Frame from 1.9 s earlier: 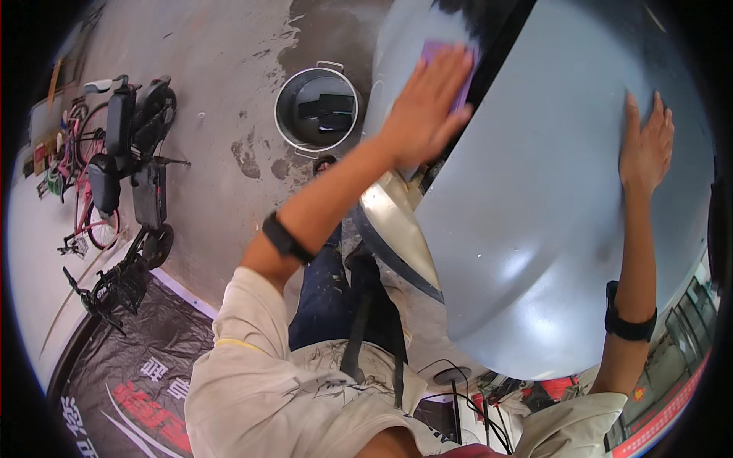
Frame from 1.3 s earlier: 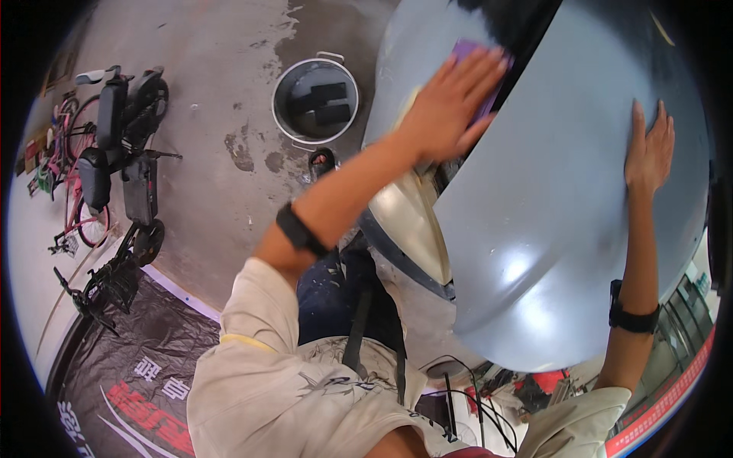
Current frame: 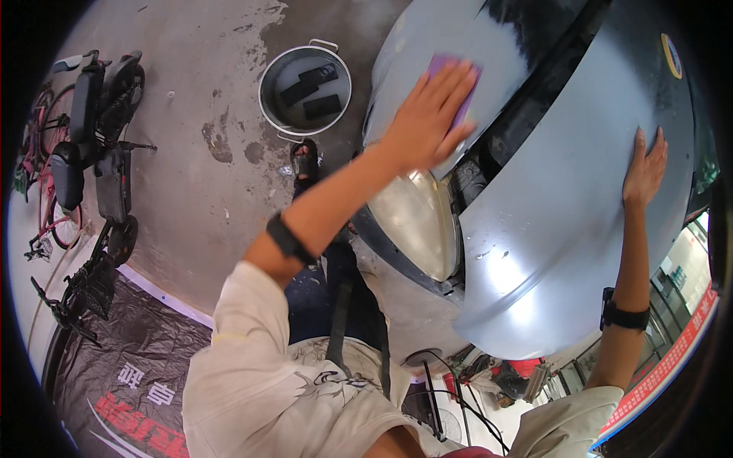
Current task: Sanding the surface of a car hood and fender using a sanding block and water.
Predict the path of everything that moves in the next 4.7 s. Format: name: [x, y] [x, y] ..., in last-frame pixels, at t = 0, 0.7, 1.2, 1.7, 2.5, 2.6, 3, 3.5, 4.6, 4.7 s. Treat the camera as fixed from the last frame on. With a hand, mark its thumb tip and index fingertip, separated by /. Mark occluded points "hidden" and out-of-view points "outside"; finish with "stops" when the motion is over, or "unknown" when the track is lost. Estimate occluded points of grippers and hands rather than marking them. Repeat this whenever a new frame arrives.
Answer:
purple sandpaper sheet: [452, 87] [325, 93] [315, 82] [523, 13] [480, 92] [499, 31] [480, 42] [487, 23] [485, 130] [463, 147]
left hand: [470, 121]/[471, 70] [322, 91]/[325, 89] [301, 80]/[307, 77] [531, 42]/[526, 2] [493, 127]/[494, 70] [522, 56]/[503, 3] [515, 96]/[498, 20] [522, 49]/outside [494, 161]/[514, 101] [462, 184]/[484, 135]

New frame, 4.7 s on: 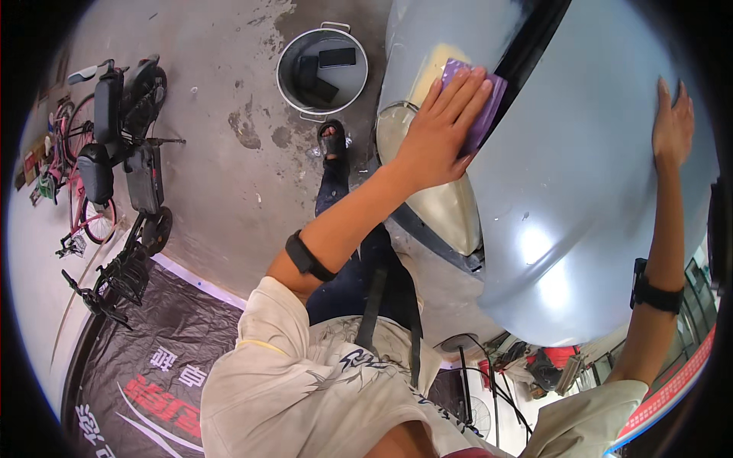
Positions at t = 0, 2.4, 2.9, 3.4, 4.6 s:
purple sandpaper sheet: [471, 101] [444, 56] [451, 54] [438, 108] [420, 106]
left hand: [476, 141]/[490, 85] [482, 131]/[462, 58] [491, 131]/[472, 59] [484, 157]/[454, 89] [449, 140]/[422, 82]

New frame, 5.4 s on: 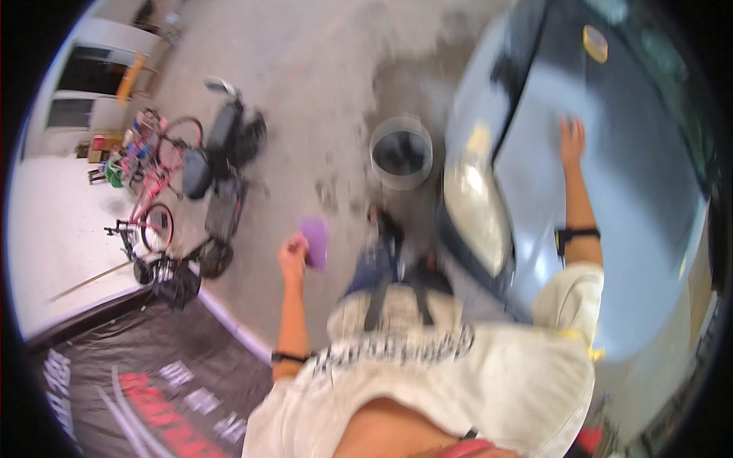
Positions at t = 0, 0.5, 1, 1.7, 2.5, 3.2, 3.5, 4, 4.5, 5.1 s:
purple sandpaper sheet: [314, 243] [344, 187] [388, 177] [393, 160] [398, 160] [443, 139] [458, 147] [459, 133] [456, 152] [411, 139]
left hand: [299, 251]/[295, 245] [331, 186]/[331, 170] [331, 146]/[343, 138] [476, 84]/[499, 99] unknown
right hand: [546, 119]/[556, 113] [368, 205]/[365, 195] [390, 176]/[401, 173] [385, 165]/[399, 166] [393, 156]/[396, 160] [438, 135]/[440, 153] [464, 134]/[456, 154] [463, 133]/[455, 149] [461, 142]/[453, 160] [411, 144]/[410, 149]

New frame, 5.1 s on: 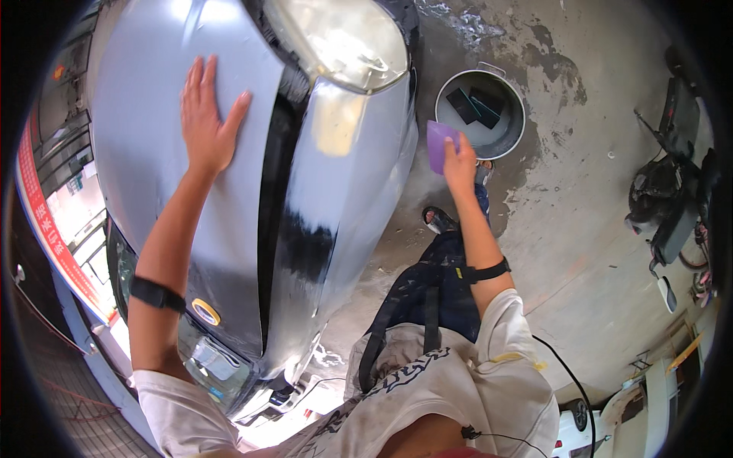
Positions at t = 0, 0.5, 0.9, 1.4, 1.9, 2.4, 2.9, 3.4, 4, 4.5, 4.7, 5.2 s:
purple sandpaper sheet: [442, 147] [469, 119] [455, 125] [394, 118] [319, 140] [301, 162] [310, 113] [312, 139] [306, 141] [315, 113] [298, 150] [312, 115]
left hand: [241, 99]/[208, 63] [223, 125]/[183, 85] unknown
right hand: [441, 139]/[443, 132] [473, 120]/[470, 116] [462, 115]/[463, 118] [392, 130]/[392, 111] [304, 172]/[327, 127] [289, 180]/[311, 129] [298, 137]/[318, 83] [299, 155]/[315, 105] [295, 155]/[316, 106] [290, 149]/[319, 98] [285, 167]/[311, 116] [289, 149]/[325, 98]

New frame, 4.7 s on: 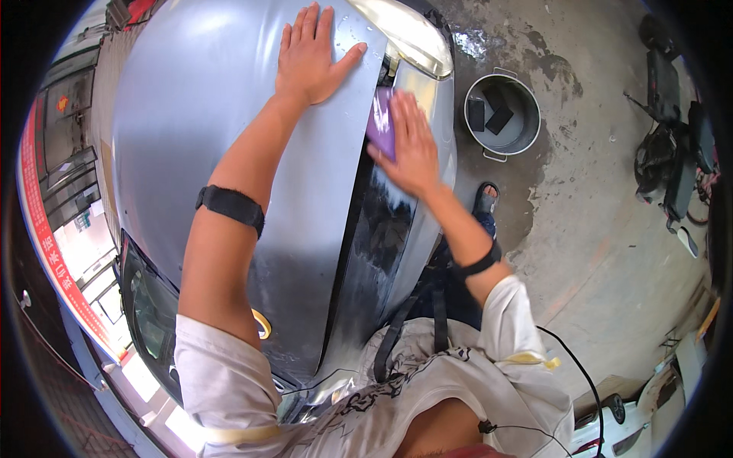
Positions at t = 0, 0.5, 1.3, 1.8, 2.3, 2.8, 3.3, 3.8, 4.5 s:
purple sandpaper sheet: [385, 123] [397, 92] [390, 149] [405, 94] [413, 110] [411, 102] [406, 106] [488, 146] [488, 127]
right hand: [370, 140]/[399, 91] [374, 123]/[409, 78] [378, 163]/[412, 118] [400, 121]/[419, 76] [414, 133]/[425, 86] [415, 132]/[422, 83] [407, 127]/[412, 79] [481, 150]/[483, 122] [489, 123]/[494, 120]

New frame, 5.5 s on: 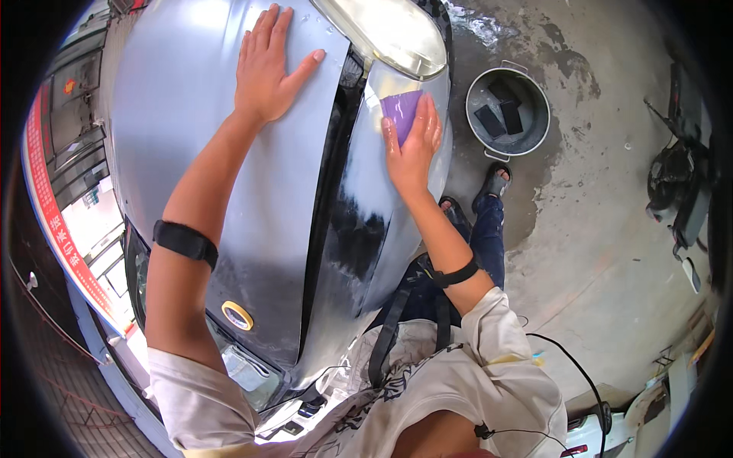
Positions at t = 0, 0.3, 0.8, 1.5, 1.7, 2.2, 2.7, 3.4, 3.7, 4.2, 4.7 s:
purple sandpaper sheet: [403, 116] [386, 139] [394, 113] [401, 109] [399, 102] [398, 95] [395, 128] [393, 124] [382, 148] [410, 189] [490, 146]
right hand: [383, 129]/[422, 101] [379, 153]/[394, 123] [392, 129]/[398, 98] [401, 121]/[410, 86] [401, 122]/[410, 86] [402, 113]/[404, 76] [396, 138]/[406, 104] [386, 141]/[407, 103] [375, 160]/[398, 123] [399, 190]/[421, 155] [480, 133]/[477, 134]

